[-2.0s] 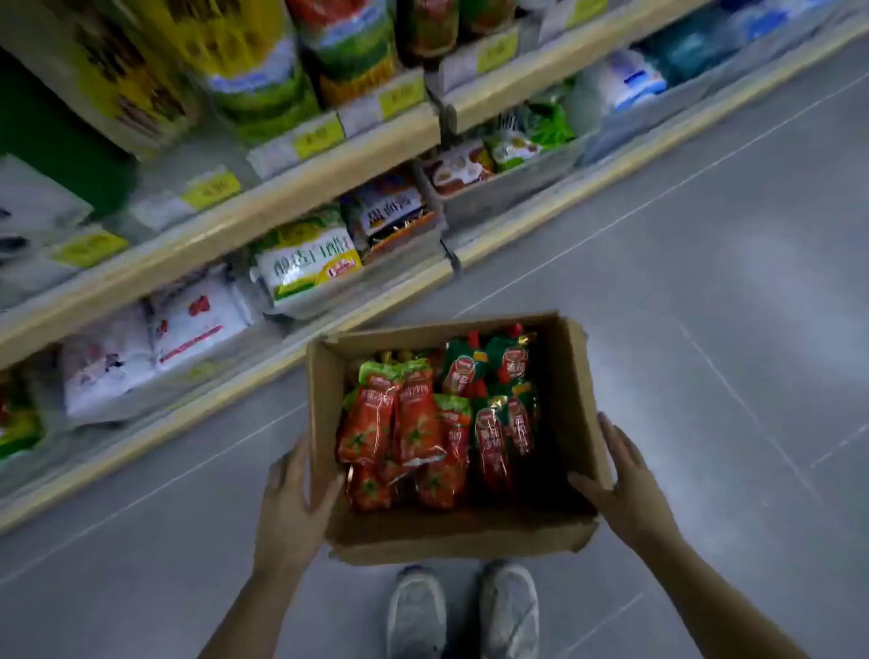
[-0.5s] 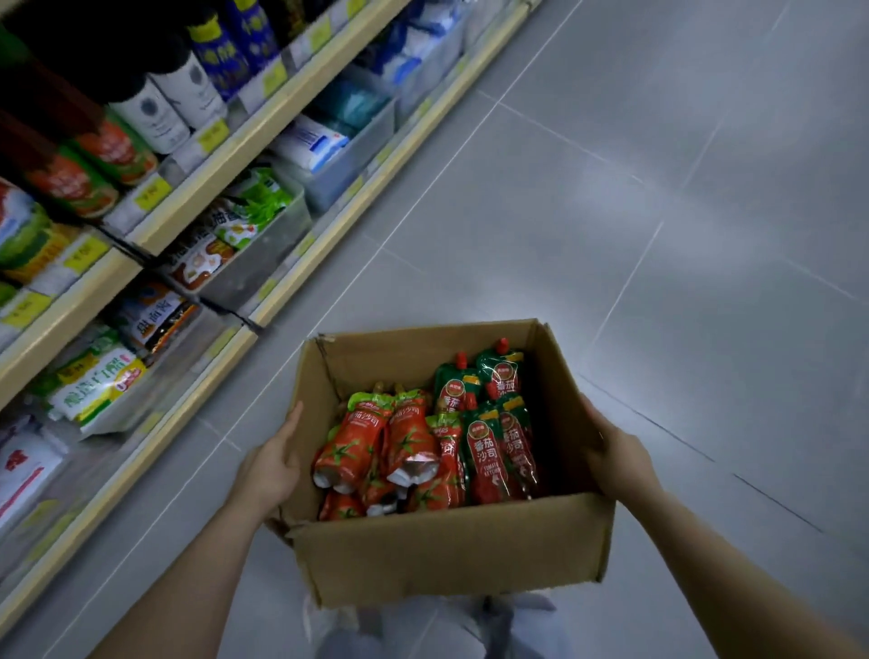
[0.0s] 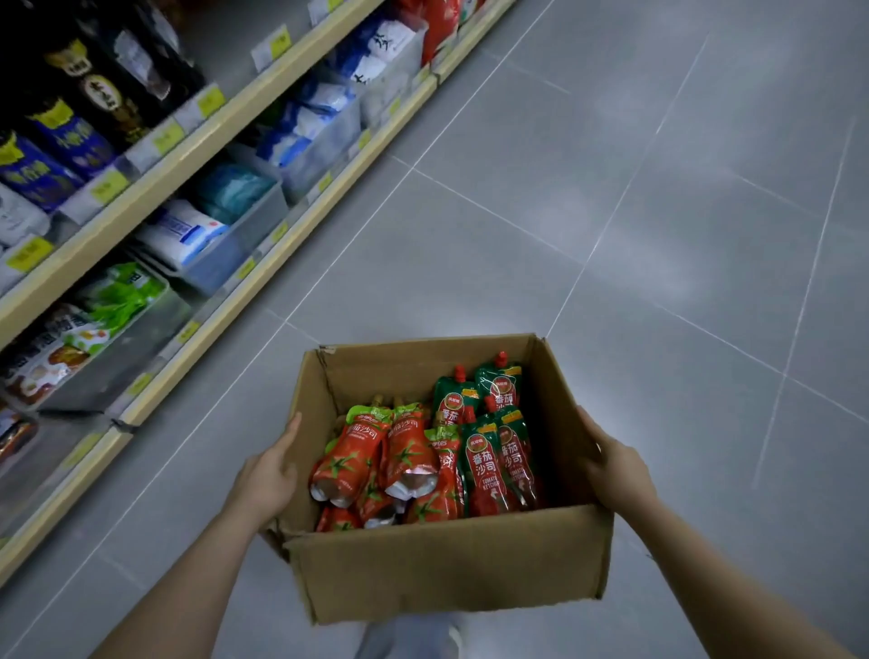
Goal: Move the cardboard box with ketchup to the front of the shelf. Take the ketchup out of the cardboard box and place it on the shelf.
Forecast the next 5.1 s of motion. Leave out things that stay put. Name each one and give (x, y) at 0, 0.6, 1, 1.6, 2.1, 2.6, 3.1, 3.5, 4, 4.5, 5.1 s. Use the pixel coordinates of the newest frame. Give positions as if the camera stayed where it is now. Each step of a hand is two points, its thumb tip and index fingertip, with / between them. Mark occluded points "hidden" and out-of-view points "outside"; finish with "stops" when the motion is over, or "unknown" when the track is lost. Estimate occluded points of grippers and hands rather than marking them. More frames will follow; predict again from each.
open cardboard box: (443, 476) (523, 255) (578, 134) (501, 83) (436, 116) (446, 79) (435, 87) (427, 91) (436, 94) stops
green ketchup pouch with red cap: (498, 389) (498, 389) (498, 389) (498, 389) (498, 389) (498, 389) (498, 389) (498, 389) (498, 389) (416, 131) (421, 71)
left hand: (291, 459)/(295, 403) (379, 299)/(377, 259) (429, 240)/(415, 203) (411, 198)/(388, 172) (387, 234)/(361, 209) (374, 156)/(356, 123) (386, 160)/(364, 124) (389, 156)/(365, 127) (384, 153)/(365, 138) (384, 163)/(363, 139) (413, 101)/(383, 80)
right hand: (584, 451)/(576, 400) (620, 288)/(609, 252) (638, 169)/(613, 139) (547, 111)/(525, 89) (478, 136)/(460, 105) (439, 108)/(427, 82) (427, 111)/(417, 83) (428, 115)/(418, 84) (421, 100)/(413, 86) (408, 113)/(408, 112) (409, 33)/(411, 34)

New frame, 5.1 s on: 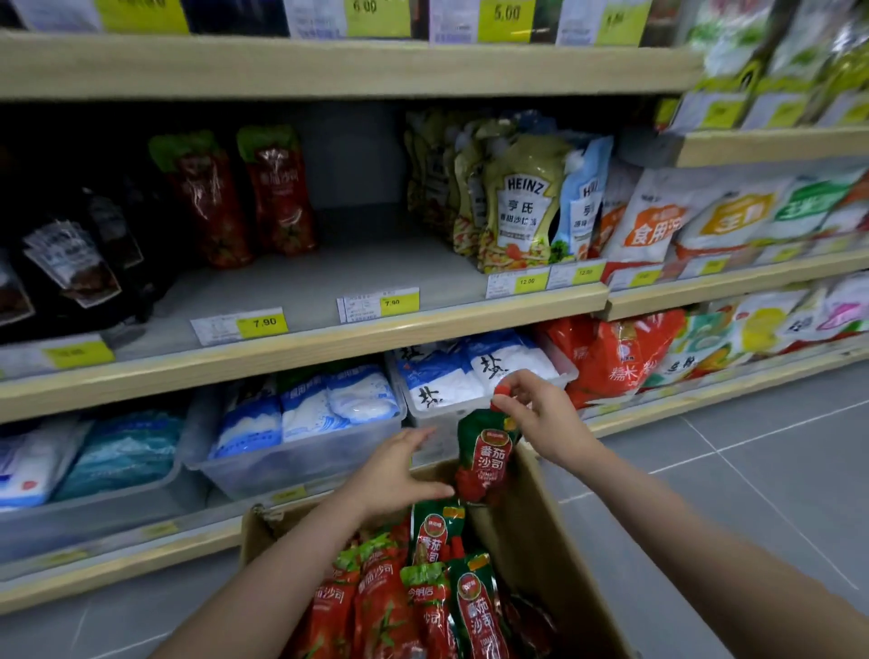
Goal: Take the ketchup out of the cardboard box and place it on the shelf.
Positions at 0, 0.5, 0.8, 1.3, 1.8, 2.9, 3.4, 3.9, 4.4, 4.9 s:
green ketchup pouch with red cap: (485, 455) (484, 425) (496, 420) (471, 384) (487, 359) (439, 220) (435, 220) (422, 206) stops
left hand: (456, 487)/(440, 422) (499, 455)/(484, 420) (512, 455)/(497, 422) (492, 414)/(479, 386) (492, 427)/(476, 387) (357, 316)/(329, 315) (357, 316)/(331, 315) (355, 317)/(329, 313) (356, 322)/(330, 318) (420, 398)/(413, 359)
right hand: (493, 393)/(498, 395) (473, 374)/(475, 368) (487, 348)/(485, 358) (501, 364)/(489, 357) (478, 373)/(484, 351) (426, 247)/(442, 220) (414, 256)/(453, 231) (399, 239)/(433, 218) (445, 273)/(466, 242) (532, 501)/(535, 465)

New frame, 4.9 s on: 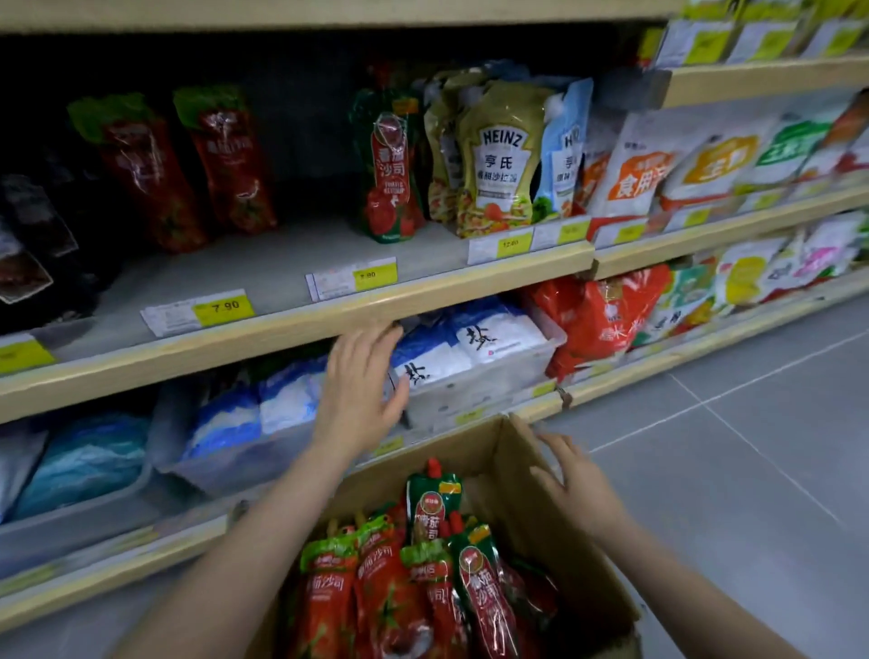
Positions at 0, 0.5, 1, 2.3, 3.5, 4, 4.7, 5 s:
green ketchup pouch with red cap: (432, 505) (431, 506) (435, 503) (489, 407) (542, 396) (531, 401) (511, 414) (512, 409)
left hand: (404, 370)/(392, 330) (427, 495)/(407, 490) (432, 490)/(420, 491) (508, 464)/(489, 424) (523, 436)/(525, 390) (520, 430)/(524, 383) (493, 392)/(507, 388) (493, 384)/(499, 376)
right hand: (529, 466)/(530, 429) (533, 490)/(536, 445) (531, 489)/(537, 442) (476, 411)/(481, 384) (526, 382)/(515, 395) (532, 380)/(516, 382) (527, 391)/(510, 380) (517, 395)/(511, 382)

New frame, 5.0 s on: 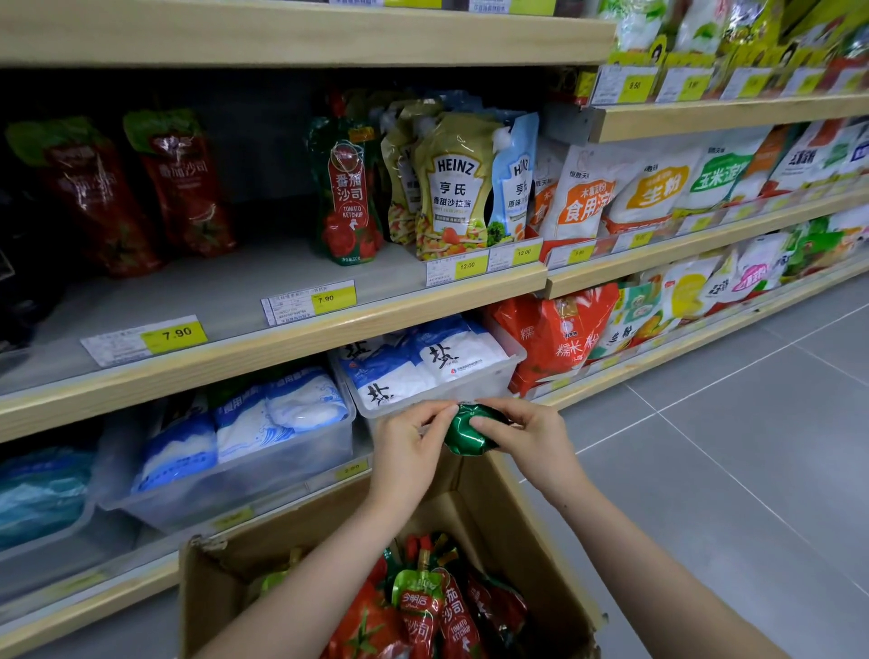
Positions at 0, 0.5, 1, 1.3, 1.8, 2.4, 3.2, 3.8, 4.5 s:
green ketchup pouch with red cap: (471, 429) (468, 429) (487, 405) (501, 371) (463, 364) (413, 224) (377, 204) (355, 197) (347, 195)
left hand: (452, 406)/(458, 397) (455, 413)/(461, 405) (466, 401)/(468, 393) (497, 417)/(475, 376) (464, 415)/(457, 377) (286, 310)/(261, 302) (289, 310)/(259, 307) (291, 311)/(260, 308) (355, 410)/(348, 371)
right hand: (475, 416)/(470, 403) (480, 415)/(471, 404) (521, 380)/(492, 378) (484, 379)/(512, 340) (447, 389)/(455, 349) (393, 253)/(406, 218) (355, 242)/(396, 210) (339, 235)/(375, 205) (441, 396)/(447, 350)

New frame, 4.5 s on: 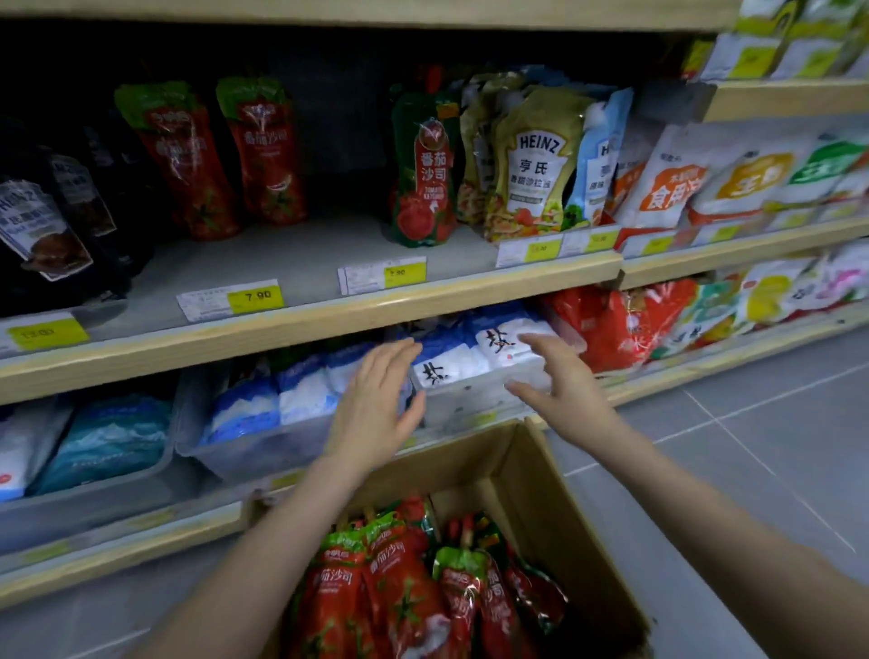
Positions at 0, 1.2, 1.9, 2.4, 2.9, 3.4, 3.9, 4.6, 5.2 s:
green ketchup pouch with red cap: (494, 598) (509, 561) (548, 447) (542, 379) (543, 312) (482, 155) (456, 182) stops
left hand: (421, 387)/(415, 347) (506, 503)/(498, 507) (562, 398)/(555, 399) (532, 460)/(519, 418) (457, 351)/(442, 313) (375, 299)/(360, 263) (376, 298)/(360, 264) (378, 299)/(360, 266) (452, 513)/(455, 478)
right hand: (508, 381)/(516, 335) (573, 533)/(574, 487) (513, 456)/(526, 419) (524, 384)/(534, 354) (516, 325)/(534, 294) (457, 183)/(484, 140) (440, 206)/(463, 179) (489, 247)/(512, 213) (535, 474)/(539, 439)

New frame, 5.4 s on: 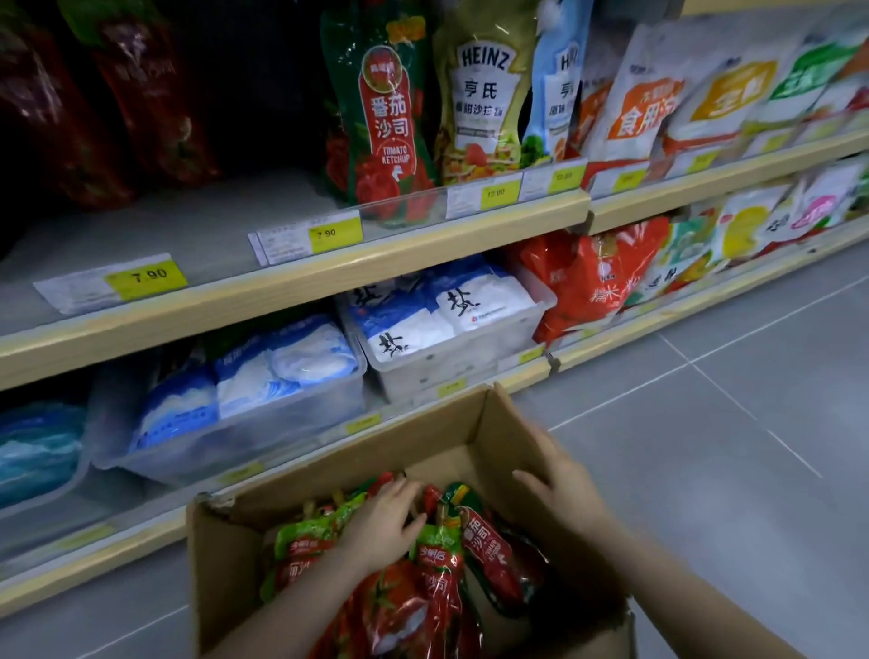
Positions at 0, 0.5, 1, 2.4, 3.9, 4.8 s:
green ketchup pouch with red cap: hidden (450, 526) (454, 532) (400, 332) (457, 338) (468, 363)
left hand: (427, 507)/(426, 474) (436, 506)/(434, 482) (436, 491)/(432, 481) (416, 406)/(389, 357) (431, 372)/(427, 320) (448, 357)/(450, 327)
right hand: (512, 469)/(514, 412) (516, 465)/(518, 407) (514, 464)/(518, 404) (389, 314)/(399, 292) (447, 335)/(446, 326) (465, 349)/(463, 320)

